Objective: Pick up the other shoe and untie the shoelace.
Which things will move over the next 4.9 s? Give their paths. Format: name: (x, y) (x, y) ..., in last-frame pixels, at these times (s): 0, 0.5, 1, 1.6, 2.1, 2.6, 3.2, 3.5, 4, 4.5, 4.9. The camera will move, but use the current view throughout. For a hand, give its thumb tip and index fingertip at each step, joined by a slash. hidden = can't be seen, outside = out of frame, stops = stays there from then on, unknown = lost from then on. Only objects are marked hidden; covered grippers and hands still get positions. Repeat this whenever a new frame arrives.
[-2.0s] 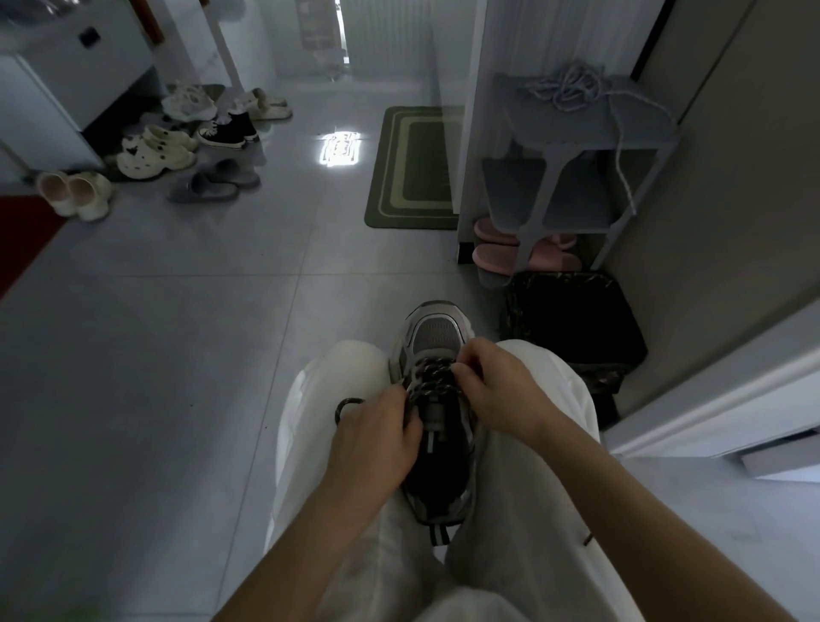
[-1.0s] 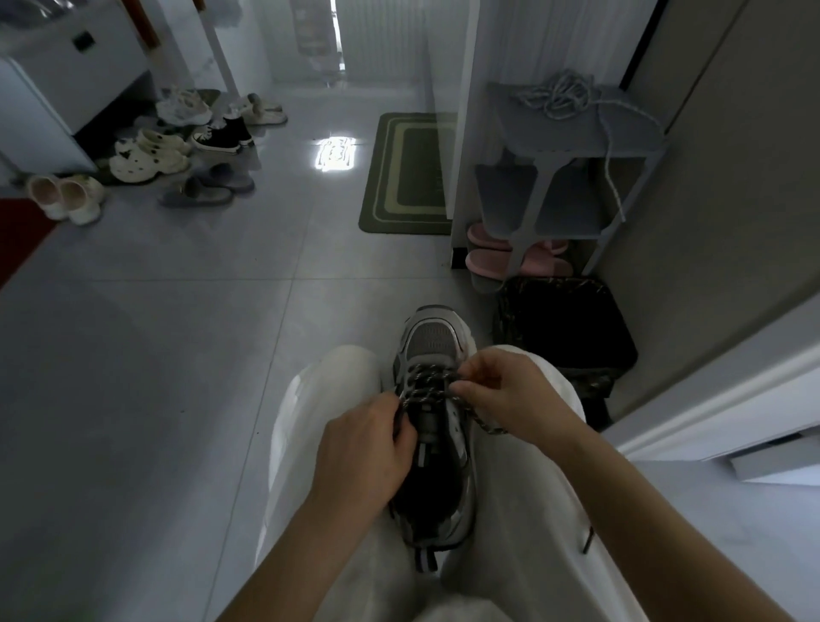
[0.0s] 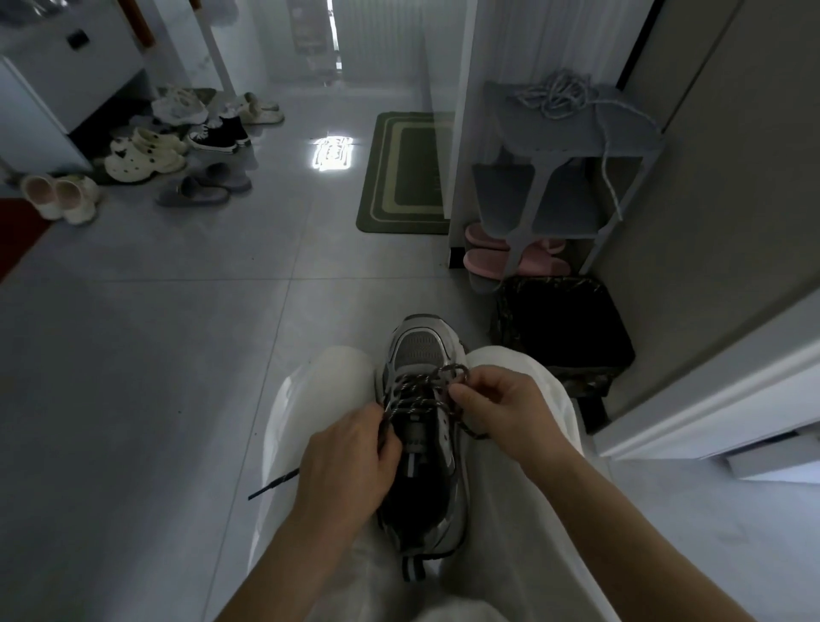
left hand: (393, 426)/(384, 438) (394, 423)/(385, 434) (395, 422)/(384, 431) (388, 425)/(380, 437) (404, 421)/(394, 431) (398, 430)/(390, 443) (403, 412)/(405, 411) (400, 385)/(399, 393) (381, 389)/(386, 393) (376, 368)/(382, 383) (394, 368)/(399, 383)
right hand: (449, 385)/(450, 396) (454, 377)/(461, 399) (470, 367)/(470, 386) (481, 368)/(468, 379) (457, 389)/(460, 394) (486, 372)/(489, 395) (422, 439)/(447, 398) (426, 436)/(442, 400) (448, 416)/(452, 416) (432, 433)/(442, 390) (451, 432)/(445, 387)

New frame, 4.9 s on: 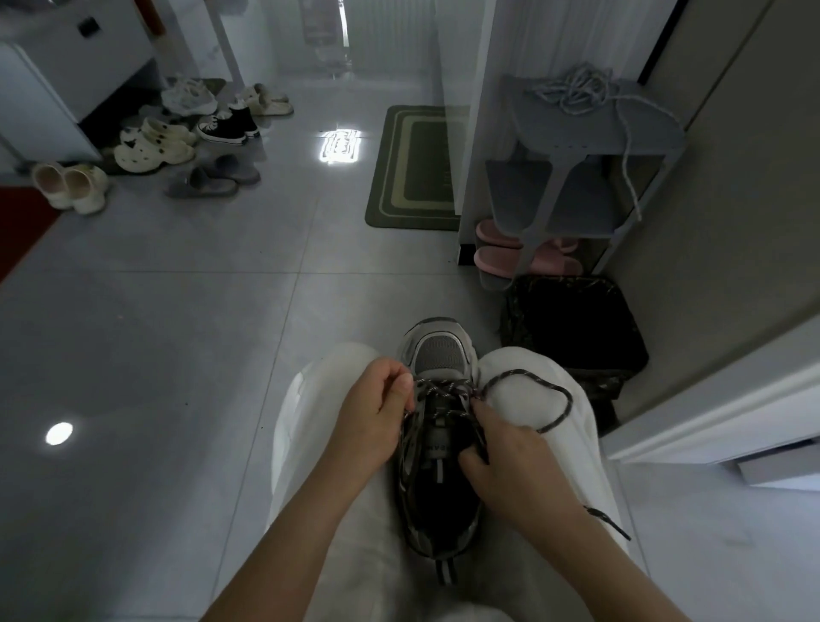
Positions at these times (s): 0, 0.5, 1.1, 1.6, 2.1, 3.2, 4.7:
dark speckled shoelace: (442, 395) (436, 391) (416, 392) (411, 362) (388, 378) (446, 395) (451, 389)
left hand: (408, 370)/(413, 385) (391, 377)/(392, 380) (400, 403)/(412, 392) (353, 337)/(366, 335) (404, 393)/(409, 390) (446, 404)/(446, 379) (432, 415)/(444, 377)
right hand: (465, 436)/(459, 389) (439, 435)/(450, 393) (401, 368)/(412, 388) (400, 407)/(400, 407) (365, 317)/(367, 342) (458, 391)/(458, 396) (460, 366)/(468, 367)

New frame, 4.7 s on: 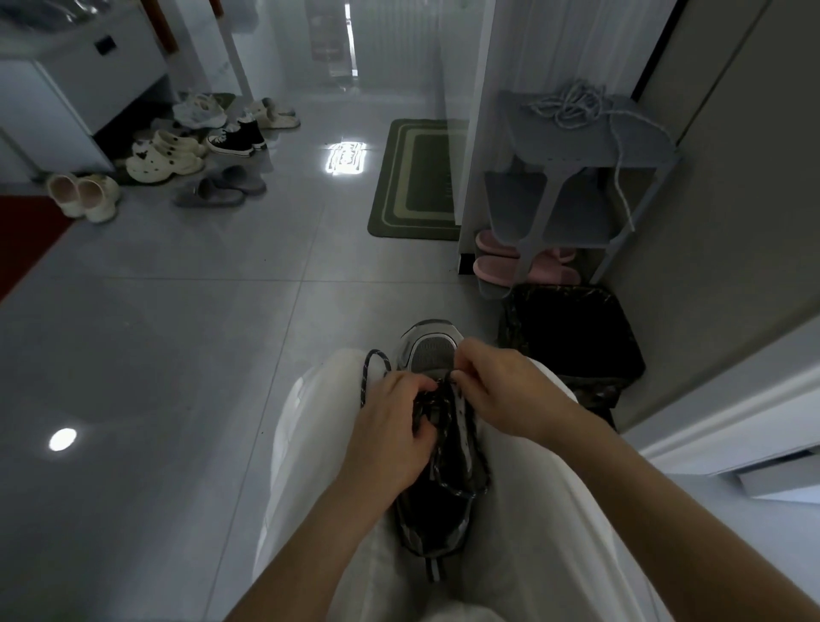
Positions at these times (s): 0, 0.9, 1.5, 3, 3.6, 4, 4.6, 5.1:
dark speckled shoelace: (443, 391) (439, 394) (450, 386) (467, 396) (477, 390) (487, 380) stops
left hand: (425, 417)/(437, 380) (417, 412)/(422, 373) (415, 420)/(428, 386) (418, 418)/(417, 383) (417, 420)/(416, 390) (419, 420)/(419, 393) (413, 425)/(443, 387) (448, 406)/(444, 394)
right hand: (452, 368)/(460, 370) (450, 393)/(470, 404) (453, 393)/(470, 408) (489, 371)/(493, 391) (507, 360)/(508, 392) (471, 382)/(477, 401) (463, 383)/(473, 405) (464, 386)/(471, 406)

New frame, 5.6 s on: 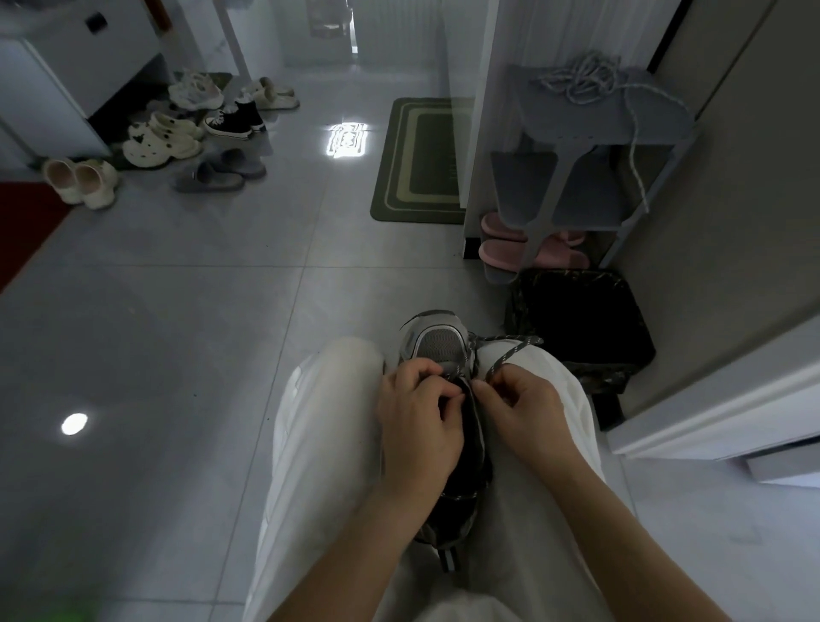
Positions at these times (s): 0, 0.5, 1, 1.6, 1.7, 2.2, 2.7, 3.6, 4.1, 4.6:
dark speckled shoelace: (495, 364) (494, 359) (491, 360) (496, 364) (498, 365) (501, 363) (510, 359) (518, 365) (504, 340) (456, 379)
left hand: (455, 395)/(457, 395) (460, 388)/(462, 389) (457, 406)/(454, 396) (454, 388)/(454, 391) (459, 389)/(458, 391) (465, 392)/(467, 393) (491, 379)/(476, 371) (460, 389)/(455, 405) (428, 382)/(433, 375) (438, 379)/(435, 382)
right hand: (475, 380)/(487, 400) (475, 370)/(484, 387) (468, 379)/(472, 385) (472, 388)/(480, 396) (473, 389)/(482, 394) (481, 382)/(483, 383) (494, 365)/(496, 377) (504, 378)/(507, 385) (512, 377)/(538, 412) (464, 413)/(479, 401)

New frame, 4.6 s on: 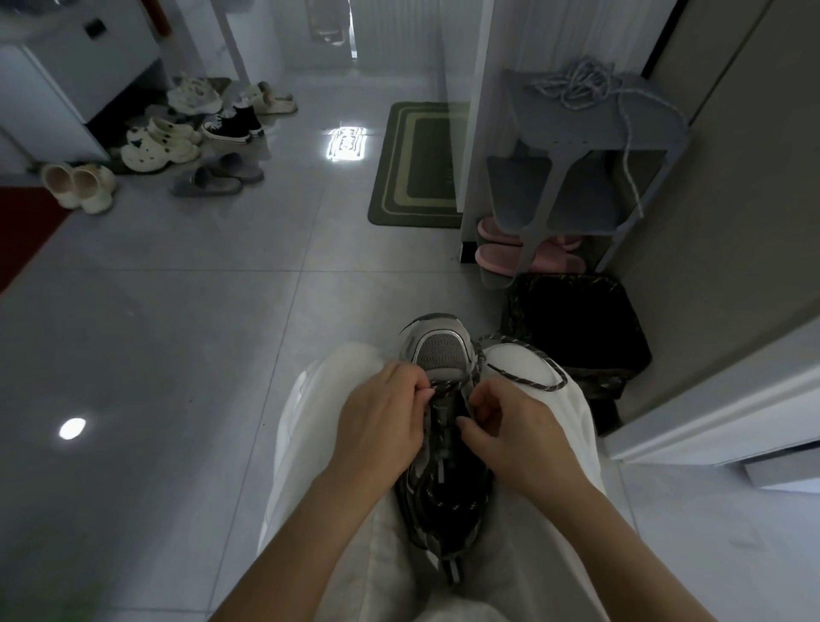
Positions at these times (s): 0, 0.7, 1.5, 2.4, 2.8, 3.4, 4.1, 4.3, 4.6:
dark speckled shoelace: (448, 386) (448, 386) (417, 373) (396, 363) (402, 371) (393, 344) (440, 393) (441, 390) (438, 371)
left hand: (430, 386)/(427, 389) (411, 360)/(415, 381) (377, 369)/(389, 378) (364, 310)/(376, 309) (416, 394)/(416, 388) (383, 368)/(386, 369) (424, 411)/(412, 408) (428, 402)/(413, 413) (431, 371)/(429, 356)
right hand: (457, 420)/(471, 408) (468, 414)/(475, 412) (456, 400)/(454, 399) (409, 398)/(408, 390) (410, 378)/(407, 382) (406, 436)/(415, 412) (450, 387)/(451, 377) (444, 376)/(449, 373) (438, 349)/(442, 352)

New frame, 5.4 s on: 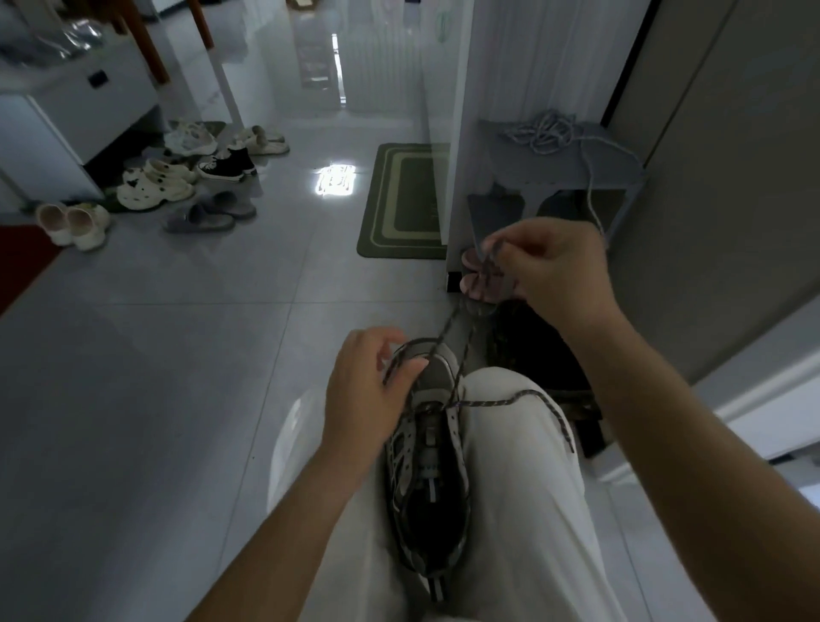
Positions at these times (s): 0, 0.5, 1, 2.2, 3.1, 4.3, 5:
dark speckled shoelace: (466, 304) (420, 351) (469, 266) (387, 382) (354, 352) (390, 381) (416, 317)
left hand: (424, 360)/(412, 339) (445, 370)/(437, 383) (404, 373)/(405, 371) (376, 371)/(381, 375) (368, 361)/(377, 366) (399, 385)/(395, 399) (416, 321)/(427, 321)
right hand: (492, 237)/(483, 242) (439, 406)/(447, 399) (538, 241)/(531, 243) (455, 369)/(474, 392) (388, 345)/(388, 349) (428, 424)/(427, 413) (400, 342)/(400, 340)

